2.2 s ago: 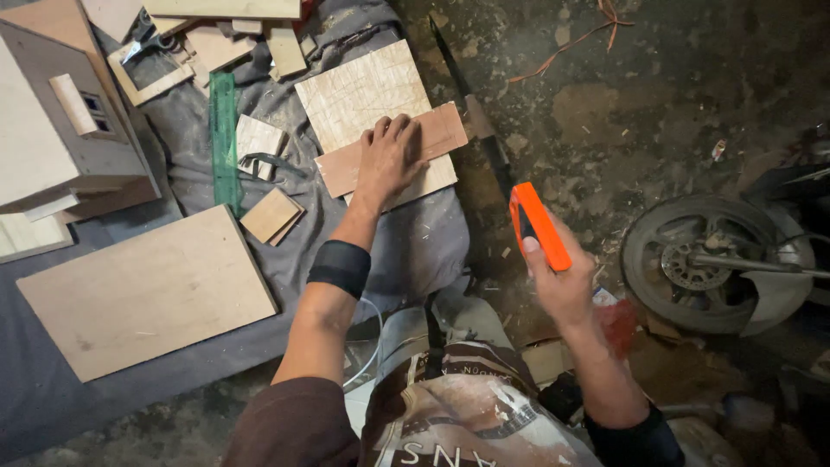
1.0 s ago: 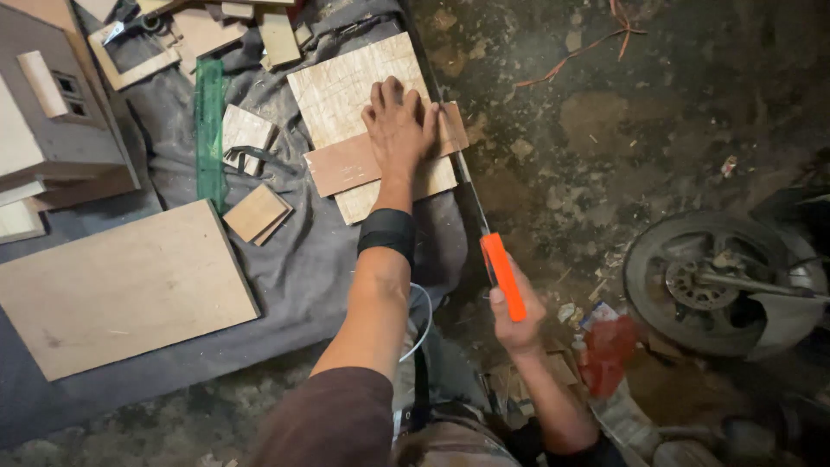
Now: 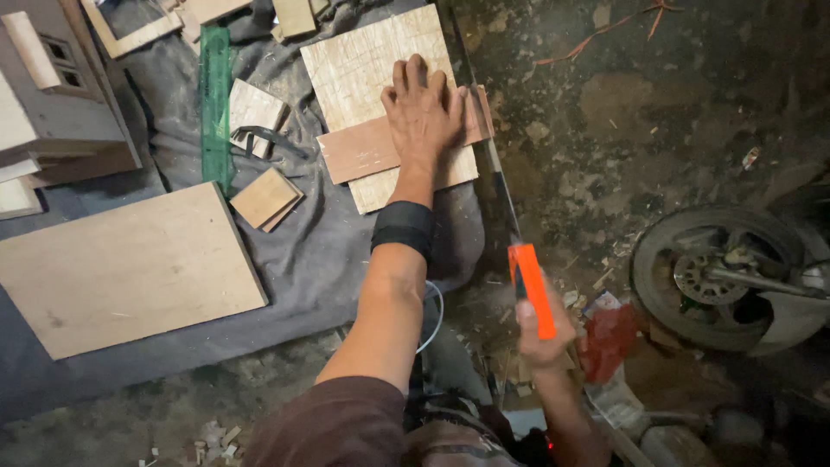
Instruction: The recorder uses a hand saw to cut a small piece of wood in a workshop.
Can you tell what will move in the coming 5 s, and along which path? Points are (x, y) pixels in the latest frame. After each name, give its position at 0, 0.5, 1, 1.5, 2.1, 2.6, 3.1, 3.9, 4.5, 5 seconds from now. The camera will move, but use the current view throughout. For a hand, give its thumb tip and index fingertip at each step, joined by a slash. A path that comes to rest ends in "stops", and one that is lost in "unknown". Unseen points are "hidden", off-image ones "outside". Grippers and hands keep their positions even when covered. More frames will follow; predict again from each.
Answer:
hand saw with orange handle: (516, 240) (511, 233) (504, 226) (518, 225) (508, 184) (493, 133) (489, 135) (504, 182) (492, 141) (493, 131)
reddish-brown plywood strip: (403, 135) (404, 135) (405, 136) (407, 137) (408, 140) (408, 140) (407, 145) (404, 142) (406, 156) (407, 149)
right hand: (528, 303)/(540, 272) (519, 295)/(536, 266) (513, 287)/(527, 258) (525, 288)/(539, 251) (510, 238)/(529, 198) (496, 206)/(516, 171) (496, 211)/(513, 174) (509, 227)/(524, 190) (494, 177)/(509, 140) (498, 192)/(514, 153)

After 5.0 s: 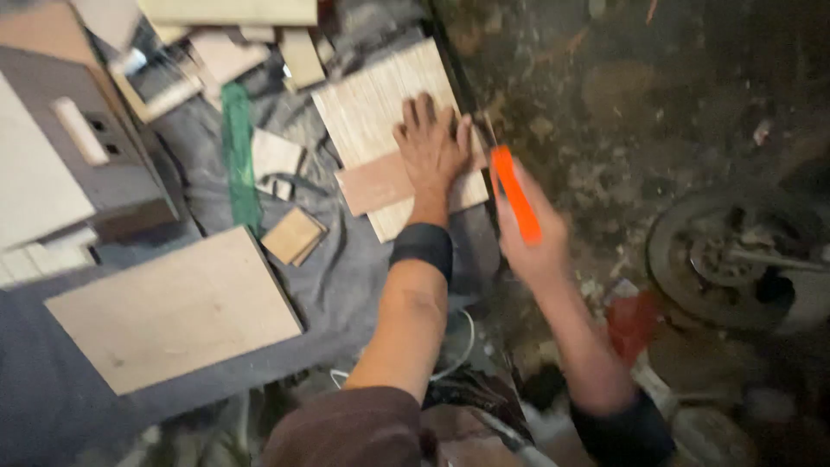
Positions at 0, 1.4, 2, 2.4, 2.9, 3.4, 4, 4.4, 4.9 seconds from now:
hand saw with orange handle: (498, 153) (494, 147) (494, 151) (485, 149) (493, 191) (500, 196) (491, 192) (499, 207) (495, 178)
left hand: (464, 114)/(446, 110) (466, 125)/(448, 121) (462, 130)/(450, 121) (458, 132)/(448, 126) (454, 126)/(444, 123) (454, 131)/(445, 124) stops
right hand: (508, 210)/(520, 173) (496, 187)/(503, 159) (497, 189)/(502, 162) (492, 188)/(494, 159) (507, 249)/(511, 216) (513, 244)/(511, 211) (505, 226)/(504, 200) (511, 244)/(511, 219) (511, 227)/(510, 204)

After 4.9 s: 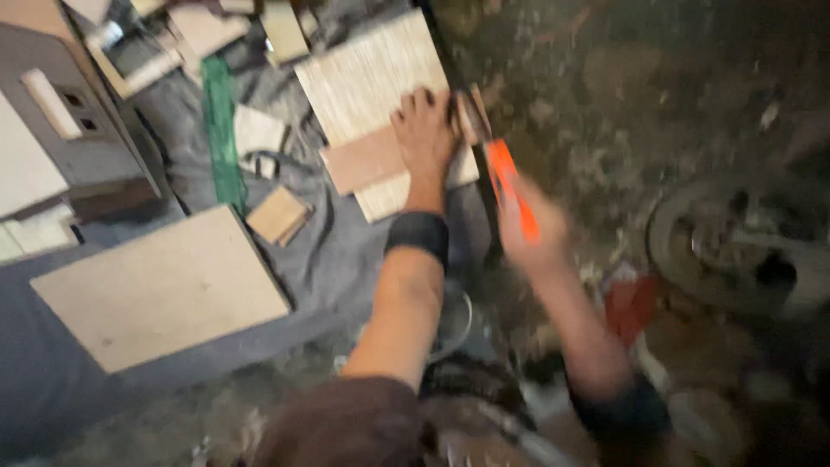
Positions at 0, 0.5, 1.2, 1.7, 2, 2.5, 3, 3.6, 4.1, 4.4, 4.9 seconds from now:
hand saw with orange handle: (493, 147) (477, 116) (511, 194) (504, 178) (495, 152) (488, 142) (507, 143) (485, 113) (496, 152) (479, 109) (485, 123)
reddish-brown plywood strip: (402, 141) (388, 127) (391, 127) (386, 126) (390, 132) (388, 140) (390, 145) (391, 141) (389, 144) (387, 131) (397, 137)
right hand: (510, 199)/(509, 174) (498, 174)/(496, 149) (527, 238)/(526, 207) (523, 226)/(521, 198) (520, 196)/(516, 166) (509, 176)/(519, 134) (522, 166)/(524, 132) (494, 141)/(497, 111) (523, 187)/(526, 150) (500, 165)/(508, 130) (490, 172)/(503, 135)

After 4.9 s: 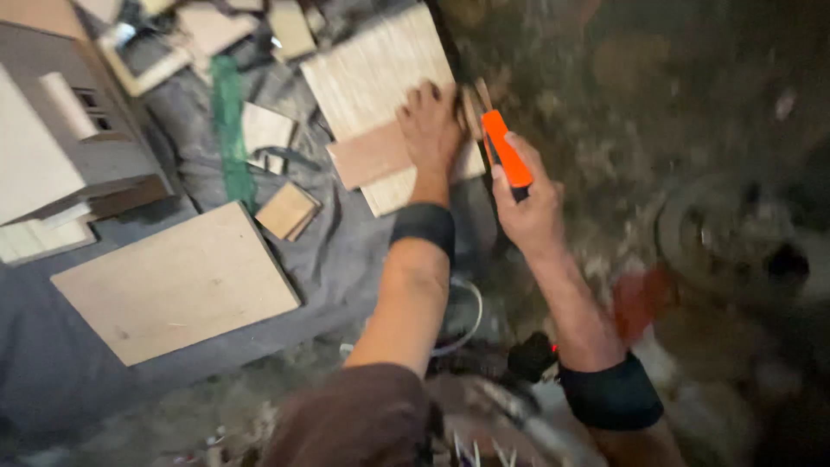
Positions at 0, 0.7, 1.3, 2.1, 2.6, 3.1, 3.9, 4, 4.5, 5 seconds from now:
hand saw with orange handle: (493, 125) (517, 179) (493, 137) (524, 242) (528, 249) (532, 228) (483, 135) (497, 130) (622, 259) (609, 253)
reddish-brown plywood strip: (407, 137) (402, 121) (403, 129) (405, 130) (405, 131) (406, 122) (386, 129) (396, 116) (396, 129) (456, 125)
left hand: (449, 102)/(444, 86) (447, 94)/(444, 80) (442, 90)/(438, 74) (446, 95)/(441, 82) (448, 98)/(443, 84) (446, 90)/(443, 74) (445, 89)/(437, 74) (458, 92)/(447, 71) (434, 90)/(423, 70) (483, 123)/(435, 88)
right hand: (497, 172)/(510, 137) (527, 235)/(541, 200) (496, 195)/(512, 169) (523, 292)/(537, 265) (527, 298)/(542, 268) (529, 280)/(546, 251) (487, 178)/(495, 155) (497, 183)/(504, 163) (627, 297)/(639, 281) (624, 290)/(635, 267)

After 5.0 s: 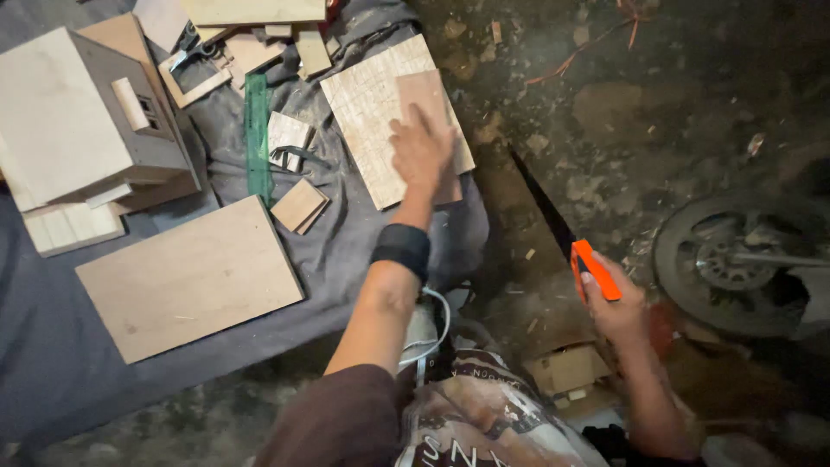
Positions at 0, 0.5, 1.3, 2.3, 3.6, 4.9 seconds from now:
hand saw with orange handle: (571, 241) (530, 202) (491, 179) (483, 186) (495, 185) (495, 177)
reddish-brown plywood strip: (429, 135) (444, 128) (454, 132) (449, 128) (452, 124) (456, 125)
left hand: (452, 133)/(410, 104) (443, 111)/(417, 97) (422, 84)/(413, 67) (425, 63)/(414, 66) (430, 65)/(419, 67) (425, 71)/(420, 61)
right hand: (587, 275)/(596, 253) (546, 243)/(560, 213) (500, 228)/(518, 198) (497, 234)/(508, 209) (507, 228)/(510, 204) (508, 221)/(515, 194)

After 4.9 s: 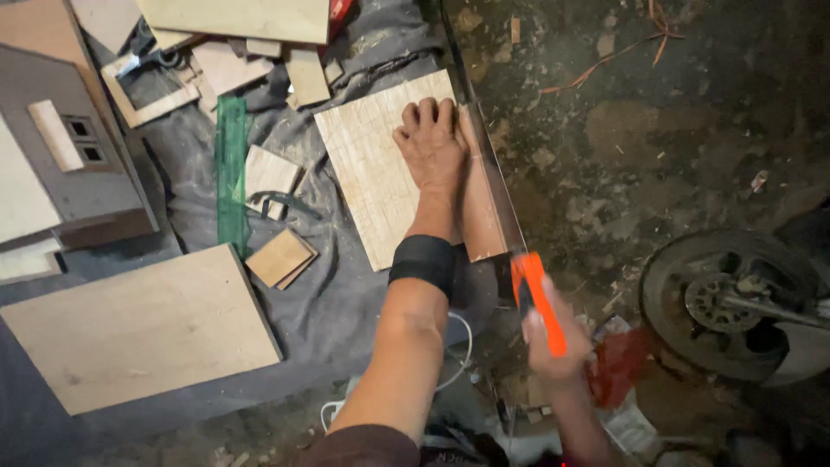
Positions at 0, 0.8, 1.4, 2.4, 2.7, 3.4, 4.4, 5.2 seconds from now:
hand saw with orange handle: (524, 253) (528, 268) (509, 221) (487, 159) (533, 263) (503, 215) (517, 250) (497, 169)
left hand: (453, 120)/(448, 109) (453, 122)/(447, 111) (454, 125)/(447, 116) (453, 128)/(446, 114) (452, 126)/(447, 116) (451, 143)/(444, 116) (444, 159)/(441, 117) (448, 150)/(436, 124)
right hand: (534, 305)/(544, 275) (536, 320)/(546, 287) (516, 266)/(527, 236) (503, 238)/(512, 210) (539, 323)/(549, 294) (501, 268)/(512, 236) (516, 293)/(526, 262) (498, 221)/(511, 192)

